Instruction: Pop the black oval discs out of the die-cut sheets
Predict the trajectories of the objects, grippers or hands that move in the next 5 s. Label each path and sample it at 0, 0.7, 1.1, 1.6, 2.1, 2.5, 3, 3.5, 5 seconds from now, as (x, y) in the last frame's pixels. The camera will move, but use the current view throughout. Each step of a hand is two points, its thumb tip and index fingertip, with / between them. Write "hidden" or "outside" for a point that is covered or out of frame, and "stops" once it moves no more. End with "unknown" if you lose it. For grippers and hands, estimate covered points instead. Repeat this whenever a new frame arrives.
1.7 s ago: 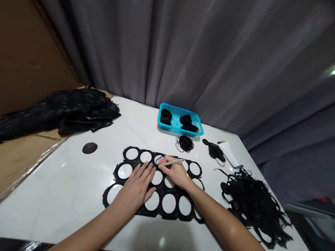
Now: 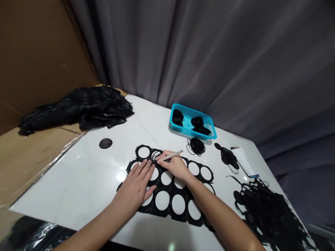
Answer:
white pen-like tool: (171, 155) (167, 170) (183, 132) (158, 144) (155, 149) (155, 150) (176, 125) (150, 165) (169, 158)
bunch of thin black rings: (157, 155) (157, 155) (176, 132) (144, 151) (142, 150) (142, 151) (165, 125) (136, 170) (154, 161)
left hand: (155, 184)/(156, 167) (155, 183)/(155, 166) (155, 184)/(155, 167) (147, 180)/(144, 164) (146, 181)/(145, 164) (146, 181)/(145, 163) (146, 180)/(144, 163) (138, 202)/(137, 183) (148, 205)/(148, 185)
right hand: (158, 161)/(159, 163) (156, 166)/(153, 168) (180, 130)/(179, 133) (145, 153)/(150, 151) (143, 157)/(147, 158) (143, 158)/(147, 158) (169, 125)/(169, 129) (136, 176)/(143, 175) (155, 165)/(161, 166)

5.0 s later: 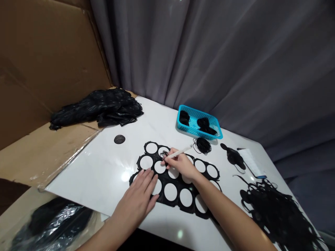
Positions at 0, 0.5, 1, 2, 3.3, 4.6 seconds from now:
white pen-like tool: (178, 153) (173, 166) (191, 145) (188, 170) (184, 185) (205, 175)
bunch of thin black rings: (164, 155) (160, 166) (182, 143) (177, 165) (173, 170) (191, 172)
left hand: (158, 194)/(158, 176) (158, 194)/(160, 178) (158, 194)/(160, 177) (171, 194)/(177, 179) (169, 194)/(176, 180) (182, 197)/(190, 183)
right hand: (164, 159)/(170, 160) (161, 172)/(166, 174) (184, 144)/(184, 150) (176, 174)/(182, 177) (175, 181)/(175, 185) (192, 179)/(196, 182)

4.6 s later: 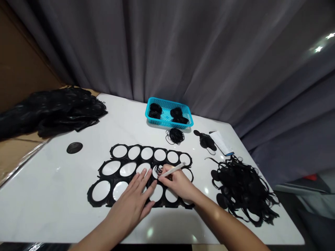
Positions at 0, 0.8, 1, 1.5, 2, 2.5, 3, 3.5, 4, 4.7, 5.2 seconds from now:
white pen-like tool: (173, 169) (193, 147) (198, 146) (196, 154) (192, 154) (188, 173) (187, 174) (183, 182) (212, 155) (203, 176) (202, 175)
bunch of thin black rings: (160, 169) (184, 141) (177, 150) (173, 158) (168, 158) (155, 172) (153, 177) (153, 177) (163, 173) (170, 180) (170, 180)
left hand: (153, 198)/(159, 181) (151, 198)/(158, 184) (154, 190)/(157, 180) (178, 163)/(176, 149) (169, 147)/(172, 149) (163, 187)/(171, 181) (158, 196)/(169, 185) (157, 196)/(169, 184) (170, 192)/(176, 184) (178, 196)/(183, 186) (176, 196)/(183, 187)
right hand: (160, 177)/(164, 180) (184, 143)/(186, 150) (180, 148)/(186, 152) (182, 160)/(184, 160) (178, 161)/(177, 161) (174, 176)/(175, 177) (173, 177)/(175, 181) (172, 181)/(171, 185) (198, 154)/(201, 159) (188, 178)/(191, 181) (189, 176)/(190, 180)

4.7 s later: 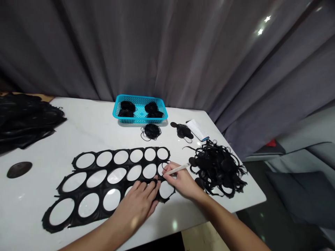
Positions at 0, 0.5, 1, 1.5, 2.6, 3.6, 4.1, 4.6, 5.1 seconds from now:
white pen-like tool: (178, 169) (177, 169) (183, 191) (168, 196) (182, 153) (144, 217) (151, 160) (126, 206) (126, 216)
bunch of thin black rings: (147, 181) (147, 181) (146, 200) (129, 210) (129, 216) (108, 222) (111, 238) (81, 239) (80, 240)
left hand: (155, 195)/(161, 183) (153, 197)/(161, 185) (150, 219)/(161, 205) (139, 229)/(149, 209) (135, 237)/(147, 214) (120, 238)/(132, 216) outside/(133, 237) outside/(111, 226) outside/(111, 225)
right hand: (165, 175)/(167, 177) (165, 173)/(166, 176) (168, 194)/(170, 200) (152, 203)/(155, 209) (169, 152)/(169, 156) (130, 223)/(128, 226) (139, 164)/(139, 168) (110, 221)/(110, 225) (110, 225)/(111, 232)

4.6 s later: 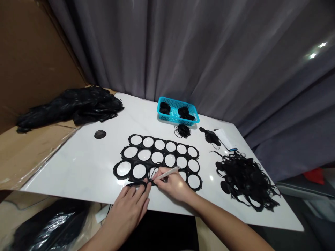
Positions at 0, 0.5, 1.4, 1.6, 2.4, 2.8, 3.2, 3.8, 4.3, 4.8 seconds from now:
white pen-like tool: (167, 174) (166, 180) (152, 169) (152, 173) (164, 142) (141, 161) (137, 169) (140, 160) (169, 136) (215, 132)
bunch of thin black rings: (137, 184) (136, 184) (119, 185) (119, 186) (119, 185) (106, 185) (105, 186) (106, 186) (122, 144) (172, 130)
left hand: (145, 197)/(155, 184) (145, 197)/(155, 183) (129, 196)/(138, 182) (129, 197)/(137, 183) (128, 195)/(137, 184) (118, 195)/(125, 182) (117, 196)/(123, 183) (116, 196)/(125, 182) (134, 153)/(135, 132) (178, 127)/(177, 122)
right hand: (155, 180)/(155, 182) (155, 182)/(156, 187) (139, 178)/(141, 181) (139, 180)/(140, 183) (157, 140)/(155, 144) (128, 169)/(129, 172) (124, 179)/(126, 181) (133, 157)/(131, 162) (152, 153)/(162, 149) (195, 137)/(200, 139)

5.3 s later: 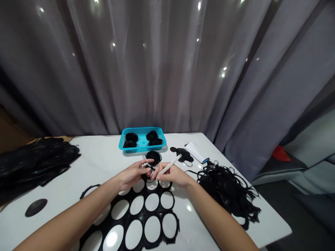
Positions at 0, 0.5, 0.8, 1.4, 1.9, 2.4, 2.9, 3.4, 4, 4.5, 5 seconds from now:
white pen-like tool: (170, 165) (185, 169) (187, 169) (187, 171) (179, 179) (176, 188) (181, 161) (166, 182) (169, 171) (173, 166) (168, 168)
right hand: (157, 179)/(161, 177) (171, 174)/(176, 176) (173, 174)/(178, 175) (173, 173)/(174, 175) (168, 184)/(169, 187) (167, 191)/(166, 193) (173, 164)/(175, 167) (155, 190)/(157, 192) (165, 170)/(164, 174) (157, 175)/(165, 174) (159, 173)/(163, 174)

